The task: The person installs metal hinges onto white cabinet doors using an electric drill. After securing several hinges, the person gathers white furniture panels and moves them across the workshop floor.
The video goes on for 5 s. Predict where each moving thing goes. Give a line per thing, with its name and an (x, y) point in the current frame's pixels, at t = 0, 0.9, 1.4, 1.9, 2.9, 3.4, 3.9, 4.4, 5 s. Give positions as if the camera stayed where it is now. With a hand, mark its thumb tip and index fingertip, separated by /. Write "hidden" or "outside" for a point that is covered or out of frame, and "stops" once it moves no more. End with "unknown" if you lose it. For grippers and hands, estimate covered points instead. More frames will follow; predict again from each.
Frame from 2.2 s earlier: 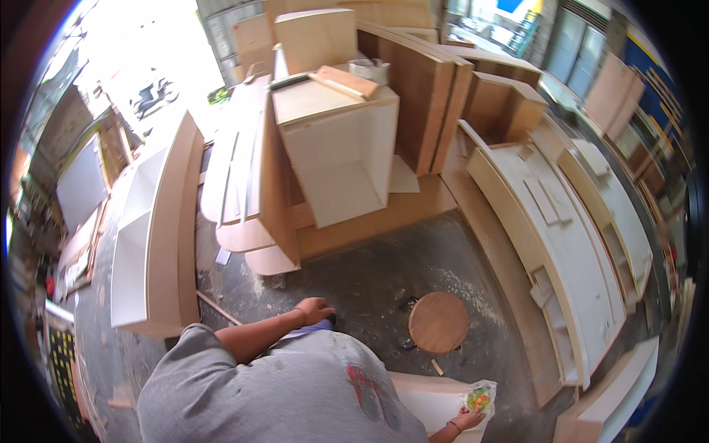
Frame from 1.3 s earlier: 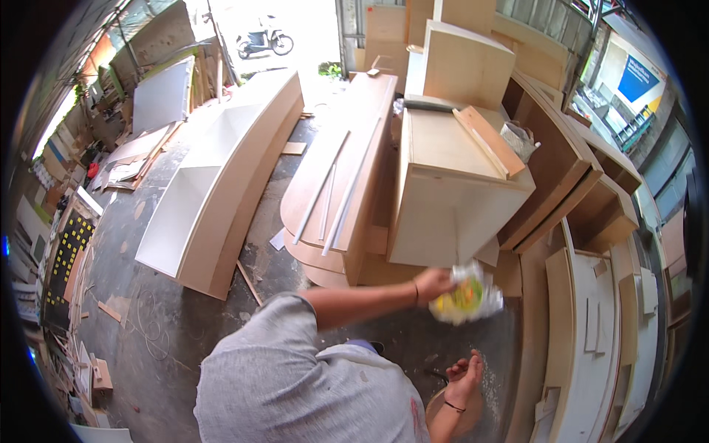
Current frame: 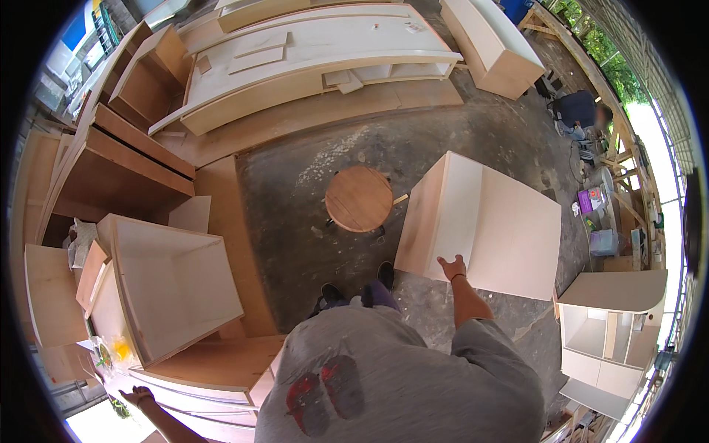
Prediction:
narrow white panel: (458, 216) (447, 220) (450, 218) (399, 181) (109, 300) (76, 289) (91, 294) (89, 296) hidden
white cabinet door panel: (493, 229) (493, 229) (493, 229) (493, 229) (493, 229) (493, 229) (493, 229) (493, 229) (521, 243)
left hand: (118, 387)/(130, 383) (180, 399)/(195, 395) (205, 368)/(219, 370) (305, 291)/(310, 301) (155, 309)/(155, 296) (89, 284)/(91, 279) (100, 296)/(106, 290) (197, 286)/(200, 281) (304, 261)/(310, 263)
right hand: (437, 260)/(456, 257) (431, 265)/(465, 259) (447, 261)/(457, 262) (428, 241)/(431, 223) (288, 235)/(291, 241) (389, 254)/(393, 252) (386, 264)/(389, 262) (408, 306)/(413, 306) (487, 264)/(514, 255)

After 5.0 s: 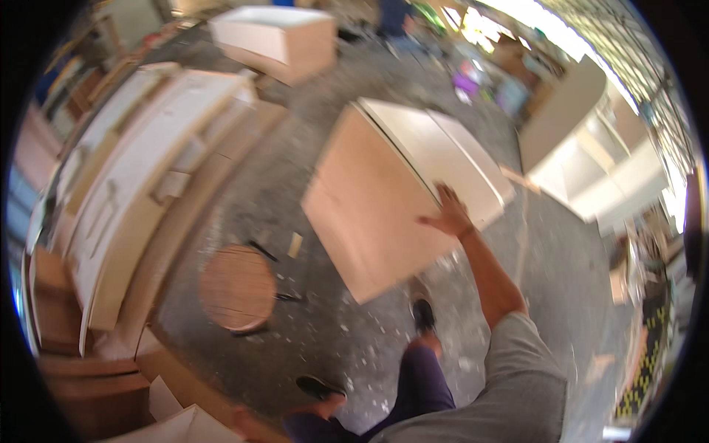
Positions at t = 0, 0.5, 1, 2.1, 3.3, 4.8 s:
white cabinet door panel: (476, 158) (476, 158) (476, 158) (476, 158) (476, 158) (494, 166)
white cabinet door panel: (427, 155) (449, 172) (429, 171) (399, 186) (361, 208) (360, 187)
left hand: (240, 396)/(250, 391) (409, 183)/(383, 172) (391, 180)/(364, 190) (325, 217)/(310, 233) (277, 261)/(259, 279) (471, 181)/(461, 184)
right hand: (426, 220)/(446, 181) (396, 231)/(414, 192) (416, 235)/(414, 208) (450, 226)/(461, 218) (453, 255)/(458, 238) (501, 205)/(499, 213)

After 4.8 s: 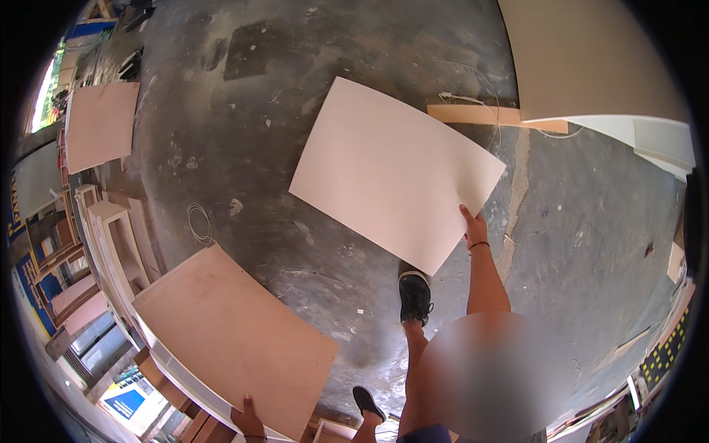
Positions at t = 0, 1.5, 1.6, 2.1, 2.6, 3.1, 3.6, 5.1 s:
white cabinet door panel: (395, 172) hidden hidden hidden hidden outside outside outside
white cabinet door panel: (177, 371) (177, 371) (177, 371) (177, 371) (177, 371) (177, 371) (221, 353) outside
left hand: (248, 395)/(243, 393) (298, 387)/(292, 381) (296, 381)/(293, 375) outside outside outside outside outside

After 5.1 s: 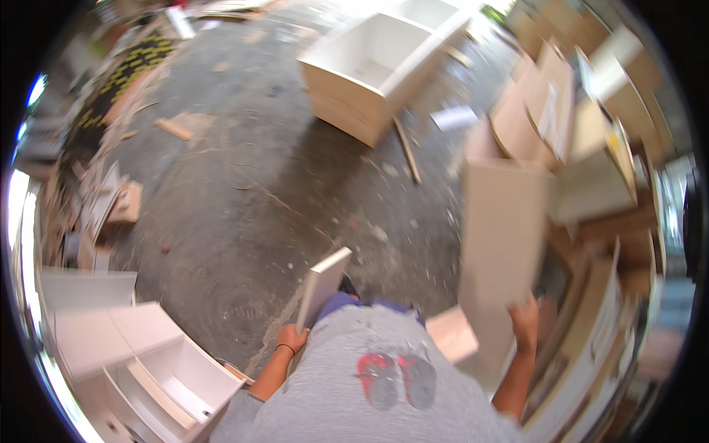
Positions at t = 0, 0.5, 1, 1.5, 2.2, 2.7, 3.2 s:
white cabinet door panel: (321, 290) (260, 304) (253, 267) (232, 209) (173, 147) (174, 130) (145, 112)
white cabinet door panel: (501, 260) (357, 248) (311, 164) (315, 128) (255, 99) (223, 70) (207, 70)
left hand: (308, 330)/(301, 330) (272, 334)/(267, 343) (279, 286)/(278, 300) (248, 219)/(249, 231) (179, 150)/(179, 161) (180, 132)/(181, 140) (151, 109)/(151, 115)
right hand: (511, 307)/(513, 287) (389, 264)/(370, 251) (345, 165)/(338, 160) (331, 132)/(336, 132) (268, 98)/(273, 97) (225, 62)/(229, 61) (209, 67)/(215, 66)

